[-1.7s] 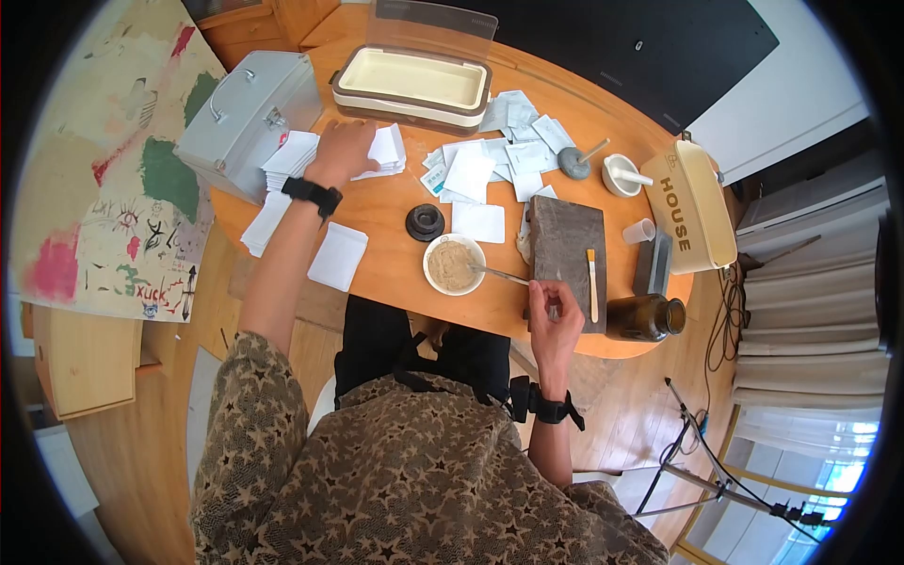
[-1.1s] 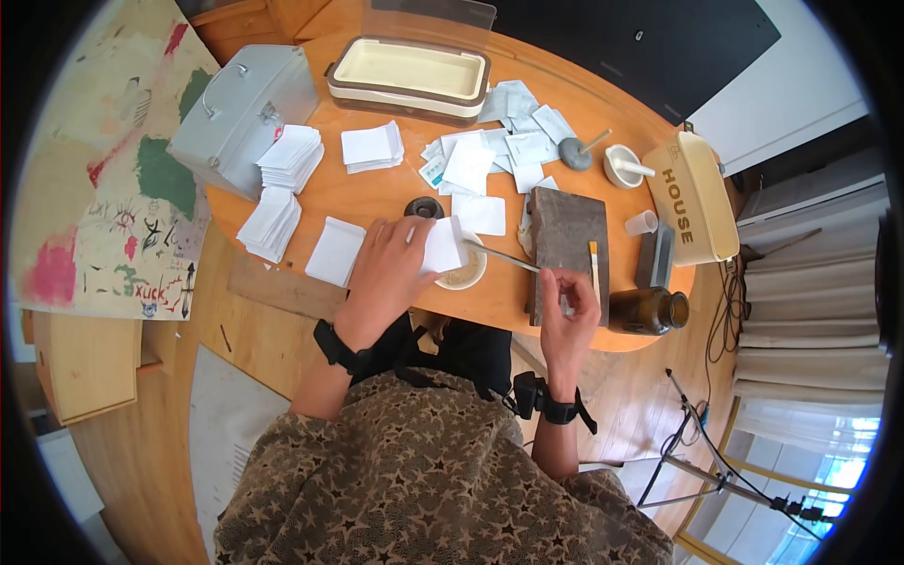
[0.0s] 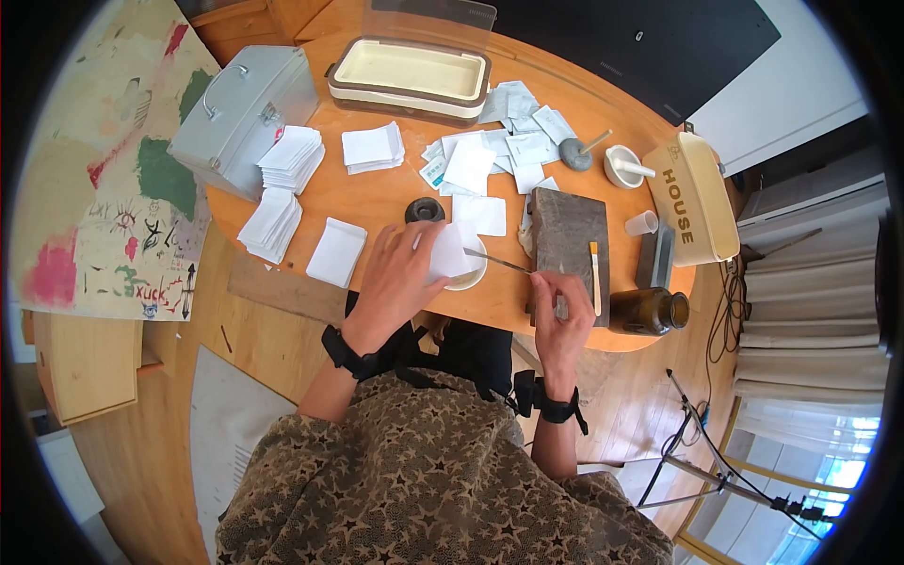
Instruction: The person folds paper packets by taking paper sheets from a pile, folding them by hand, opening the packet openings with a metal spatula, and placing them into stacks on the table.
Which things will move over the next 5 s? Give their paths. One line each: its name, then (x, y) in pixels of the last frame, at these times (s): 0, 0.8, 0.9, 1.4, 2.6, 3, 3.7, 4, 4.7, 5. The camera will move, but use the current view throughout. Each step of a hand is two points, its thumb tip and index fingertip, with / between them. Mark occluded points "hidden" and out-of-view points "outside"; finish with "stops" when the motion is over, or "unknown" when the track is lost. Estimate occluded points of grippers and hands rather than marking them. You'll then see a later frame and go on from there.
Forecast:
small white paper packet: (445, 251) (340, 245) (335, 244) (340, 245) (334, 251) stops
small white paper packet: (370, 145) (370, 145) (370, 145) (370, 145) (370, 145) (370, 145) (376, 145) (378, 144) (435, 243) (442, 245)
left hand: (441, 280)/(441, 224) (353, 270)/(327, 230) (347, 266)/(321, 241) (351, 272)/(328, 250) (366, 226)/(349, 203) (371, 170)/(369, 145) (366, 165)/(367, 138) (373, 160)/(374, 136) (428, 271)/(430, 235) (430, 274)/(433, 239)

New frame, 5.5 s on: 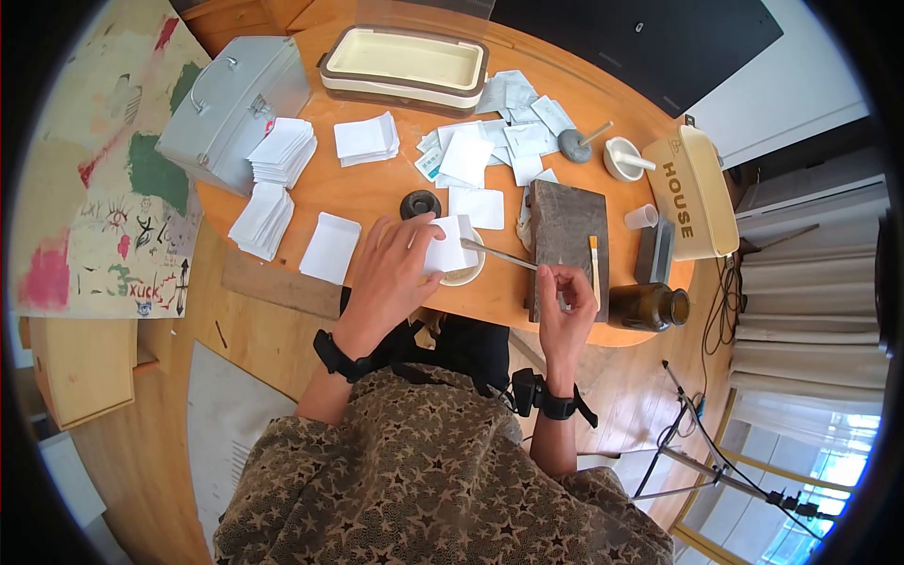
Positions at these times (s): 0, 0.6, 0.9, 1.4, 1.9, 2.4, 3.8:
small white paper packet: (448, 244) (455, 244) (447, 245) (342, 235) (333, 243) stops
left hand: (433, 272)/(434, 238) (448, 270)/(451, 220) (440, 272)/(440, 223) (353, 254)/(332, 224) (348, 269)/(322, 241) (342, 274)/(319, 240) (354, 265)/(330, 225)
right hand: (543, 267)/(545, 278) (531, 277)/(534, 273) (545, 274)/(549, 274) (545, 273)/(547, 277) (535, 275)/(538, 278) (527, 272)/(531, 275) (523, 269)/(527, 274)

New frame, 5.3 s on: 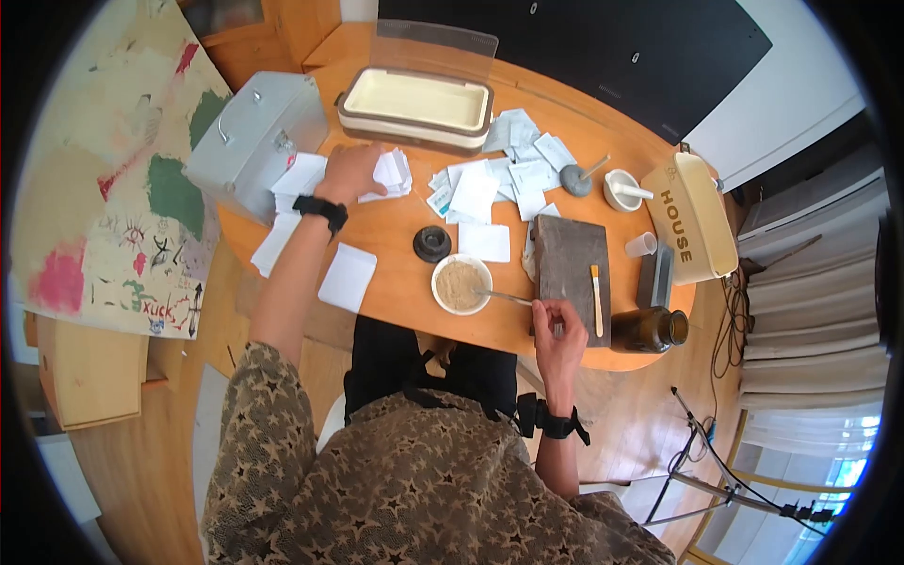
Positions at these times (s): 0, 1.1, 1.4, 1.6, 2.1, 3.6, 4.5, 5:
metal spatula: (514, 298) (530, 285) (521, 286) (520, 287) (511, 291) stops
small white paper packet: (384, 171) (451, 272) (450, 278) (450, 277) (455, 282) (354, 273) stops
left hand: (379, 194)/(378, 154) (445, 296)/(446, 261) (445, 301)/(447, 263) (443, 302)/(444, 260) (450, 306)/(455, 255) (367, 295)/(342, 273) stops
right hand: (538, 303)/(542, 309) (559, 299)/(562, 304) (550, 300)/(553, 306) (548, 299)/(552, 306) (531, 305)/(537, 304) stops

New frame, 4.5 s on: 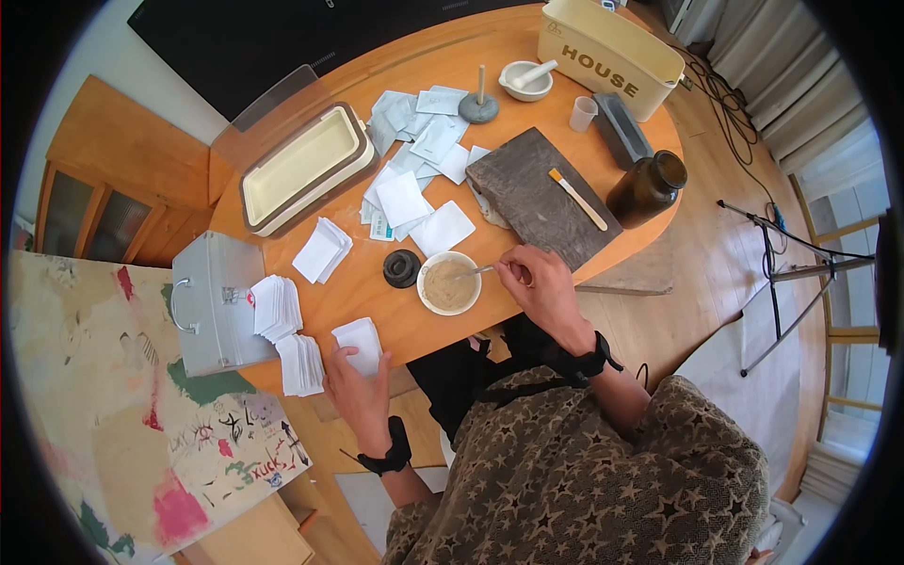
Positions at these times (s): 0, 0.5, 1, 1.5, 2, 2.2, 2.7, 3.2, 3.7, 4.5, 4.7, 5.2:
metal spatula: (483, 268) (481, 266) (481, 265) (481, 268) (481, 267) (481, 268) (484, 268) (483, 267) (483, 268) (470, 275) (469, 279) (467, 289)
small white paper packet: (319, 250) (319, 250) (319, 250) (319, 250) (325, 246) (325, 246) (325, 263) (384, 304) (395, 315) (413, 308) (416, 306) (421, 302)
left hand: (384, 359)/(351, 352) (385, 358)/(352, 351) (383, 355)/(349, 346) (331, 277)/(305, 259) (330, 266)/(312, 249) (328, 266)/(310, 249) (346, 284)/(317, 267) (401, 322)/(367, 298) (412, 333)/(377, 308) (423, 332)/(393, 298) (428, 331)/(396, 297) (437, 325)/(404, 291)

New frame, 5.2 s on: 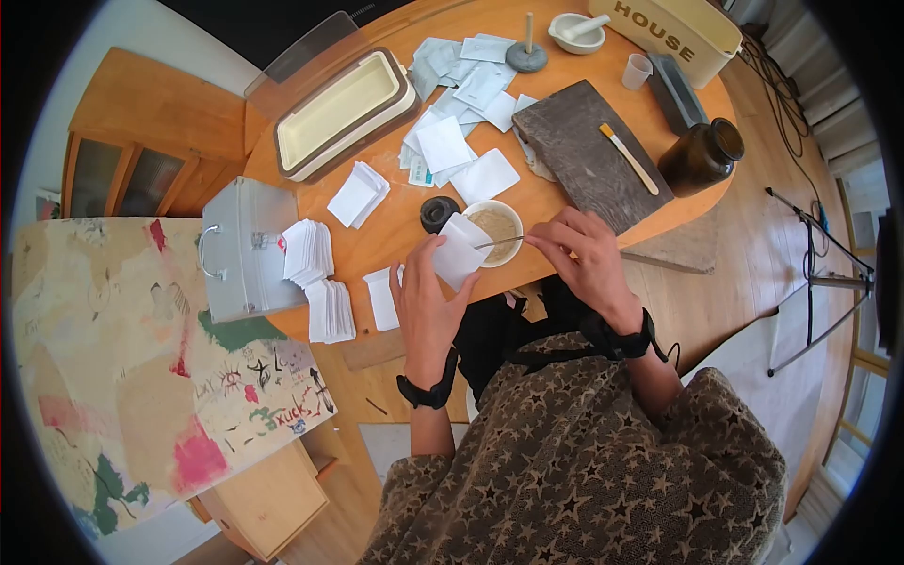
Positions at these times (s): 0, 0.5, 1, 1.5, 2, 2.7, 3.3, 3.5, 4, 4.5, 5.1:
metal spatula: (507, 240) (516, 218) (515, 222) (525, 220) (525, 225) (522, 223) (536, 219) (536, 219) (537, 216) (536, 212) (524, 222)
small white paper packet: (458, 251) (392, 286) (381, 296) (387, 295) (389, 294) (390, 301) stops
small white paper packet: (356, 195) (356, 195) (356, 195) (356, 195) (356, 195) (356, 195) (361, 192) (361, 192) (392, 221) (449, 254) (461, 250)
left hand: (473, 277)/(439, 239) (426, 295)/(382, 275) (409, 302)/(375, 303) (418, 316)/(386, 307) (420, 319)/(391, 318) (369, 254)/(344, 241) (363, 214)/(344, 196) (364, 213)/(342, 194) (405, 242)/(372, 217) (459, 277)/(429, 245) (466, 281)/(439, 243)
right hand: (533, 241)/(538, 237) (553, 219)/(560, 218) (550, 221)/(557, 220) (551, 218)/(559, 218) (546, 222)/(556, 224) (548, 220)/(558, 223) (562, 220)/(571, 220) (561, 220)/(569, 220) (562, 215)/(571, 218) (568, 212)/(576, 215) (555, 222)/(563, 225)

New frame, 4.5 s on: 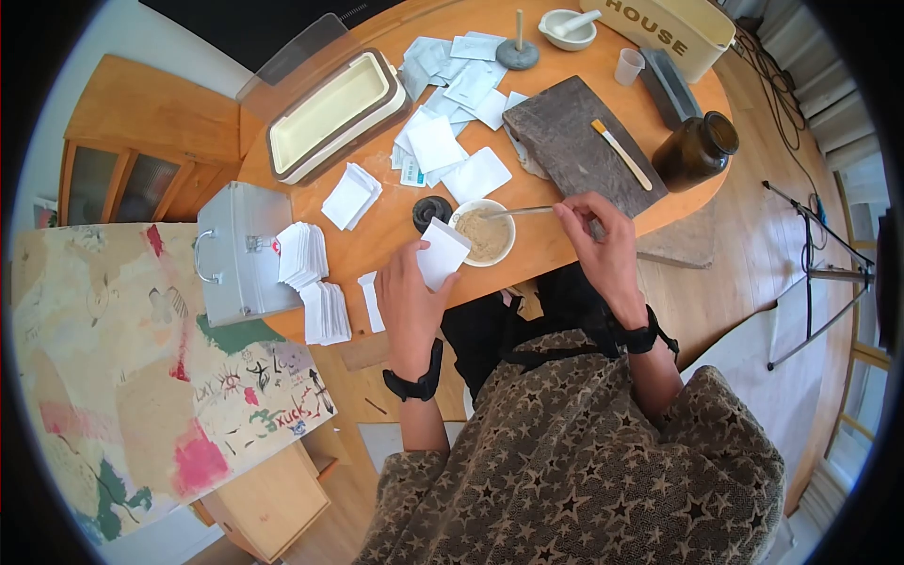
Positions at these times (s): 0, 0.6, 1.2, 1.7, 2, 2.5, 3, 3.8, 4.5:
metal spatula: (527, 210) (514, 221) (509, 232) (511, 221) (511, 221) (512, 224) (523, 222) stops
small white paper packet: (441, 254) (452, 250) (457, 247) (441, 252) (386, 292) stops
left hand: (452, 277)/(421, 246) (458, 281)/(431, 243) (466, 276)/(437, 238) (459, 278)/(422, 248) (408, 300)/(372, 288) (402, 307)/(368, 305) (408, 312)/(378, 305) stops
right hand: (559, 210)/(567, 213) (545, 220)/(554, 223) (538, 229)/(546, 229) (545, 223)/(553, 221) (545, 221)/(553, 219) (542, 224)/(550, 224) stops

